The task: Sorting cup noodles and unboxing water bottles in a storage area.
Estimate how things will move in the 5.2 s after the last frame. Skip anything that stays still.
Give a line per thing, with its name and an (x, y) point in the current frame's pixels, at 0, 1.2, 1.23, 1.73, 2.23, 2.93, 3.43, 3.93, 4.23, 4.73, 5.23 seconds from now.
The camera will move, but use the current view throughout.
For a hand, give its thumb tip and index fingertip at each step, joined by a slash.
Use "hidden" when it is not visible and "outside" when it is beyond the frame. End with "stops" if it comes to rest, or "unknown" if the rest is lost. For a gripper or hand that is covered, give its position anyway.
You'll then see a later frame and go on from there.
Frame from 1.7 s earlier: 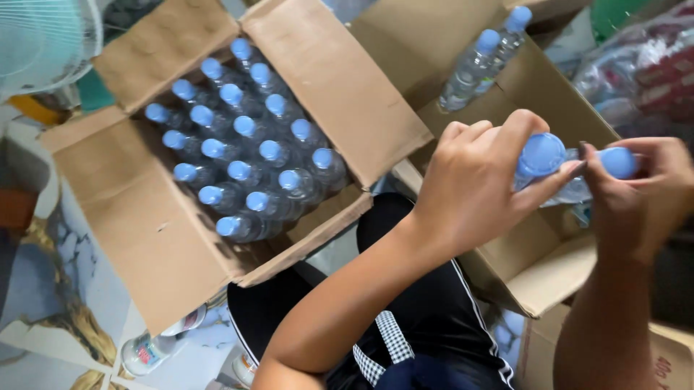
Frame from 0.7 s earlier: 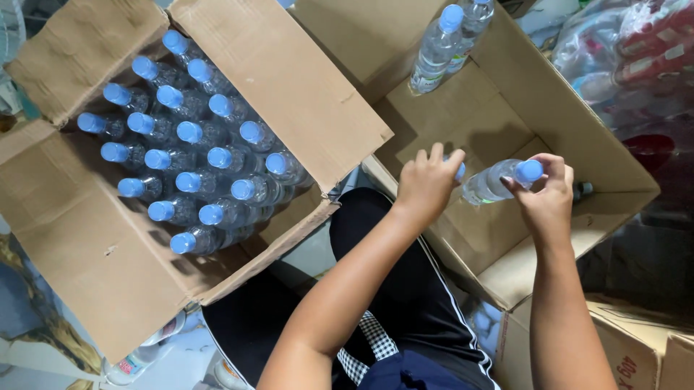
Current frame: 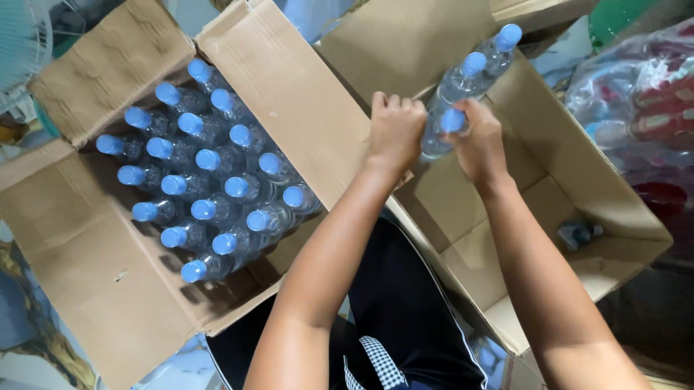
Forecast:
clear water bottle with blue cap: (440, 132) (439, 98) (436, 99) (431, 104) stops
clear water bottle with blue cap: (211, 268) (211, 268) (211, 268) (211, 268) (210, 276) (207, 278) (212, 290) (268, 302) (466, 260) (477, 218) (472, 214)
clear water bottle with blue cap: (241, 244) (241, 244) (241, 244) (241, 244) (242, 255) (278, 231) (423, 217) (551, 205) (532, 230) (523, 238) (529, 163)
left hand: (411, 122)/(414, 116) (342, 136)/(323, 96) (324, 142)/(304, 104) (194, 261)/(179, 250) (209, 280)/(185, 272) (209, 276)/(184, 276) (200, 277)/(175, 287) (253, 315)/(199, 324) (512, 223)/(453, 213) (499, 209)/(473, 199) (494, 210)/(467, 199)
right hand: (446, 132)/(455, 108) (421, 114)/(423, 79) (412, 118)/(413, 84) (260, 240)/(234, 225) (234, 275)/(203, 261) (272, 217)/(282, 215) unknown

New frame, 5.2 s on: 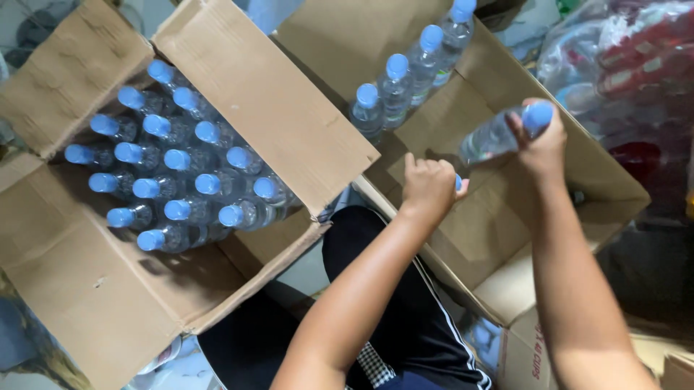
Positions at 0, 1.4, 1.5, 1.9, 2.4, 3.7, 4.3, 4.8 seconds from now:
clear water bottle with blue cap: (447, 190) (458, 87) (456, 85) (458, 82) (455, 75) (446, 95) stops
clear water bottle with blue cap: (499, 134) (486, 56) (489, 52) (488, 53) (495, 50) (486, 58) stops
clear water bottle with blue cap: (248, 214) (248, 214) (248, 214) (248, 214) (248, 214) (249, 222) (250, 220) (234, 225)
clear water bottle with blue cap: (276, 195) (276, 195) (276, 195) (276, 195) (276, 195) (275, 195) (283, 204) (303, 194)
left hand: (467, 183)/(440, 175) (476, 89)/(474, 56) (478, 78)/(474, 43) (467, 60)/(474, 36) (477, 79)/(484, 36) (239, 235)/(224, 220) (239, 233)/(220, 219) (206, 257)/(163, 239)
right hand: (508, 116)/(527, 107) (487, 42)/(494, 25) (487, 48)/(492, 26) (481, 57)/(488, 26) (501, 35)/(498, 28) (269, 212)/(242, 190) (259, 223)/(255, 209) (276, 211)/(280, 191)

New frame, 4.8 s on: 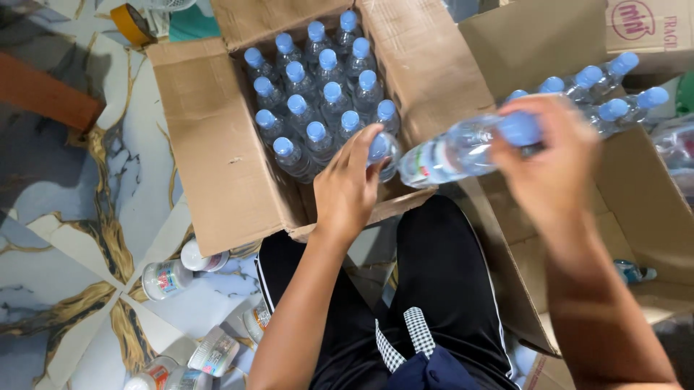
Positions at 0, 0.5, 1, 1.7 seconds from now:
clear water bottle with blue cap: (382, 155) (594, 158) (553, 227) (529, 217)
clear water bottle with blue cap: (461, 149) (662, 203) (597, 235) (580, 232)
left hand: (382, 160)/(374, 124) (603, 161)/(638, 116) (553, 227)/(590, 209) (546, 221)/(554, 197)
right hand: (491, 133)/(510, 115) outside (629, 239)/(639, 224) (602, 234)/(626, 214)

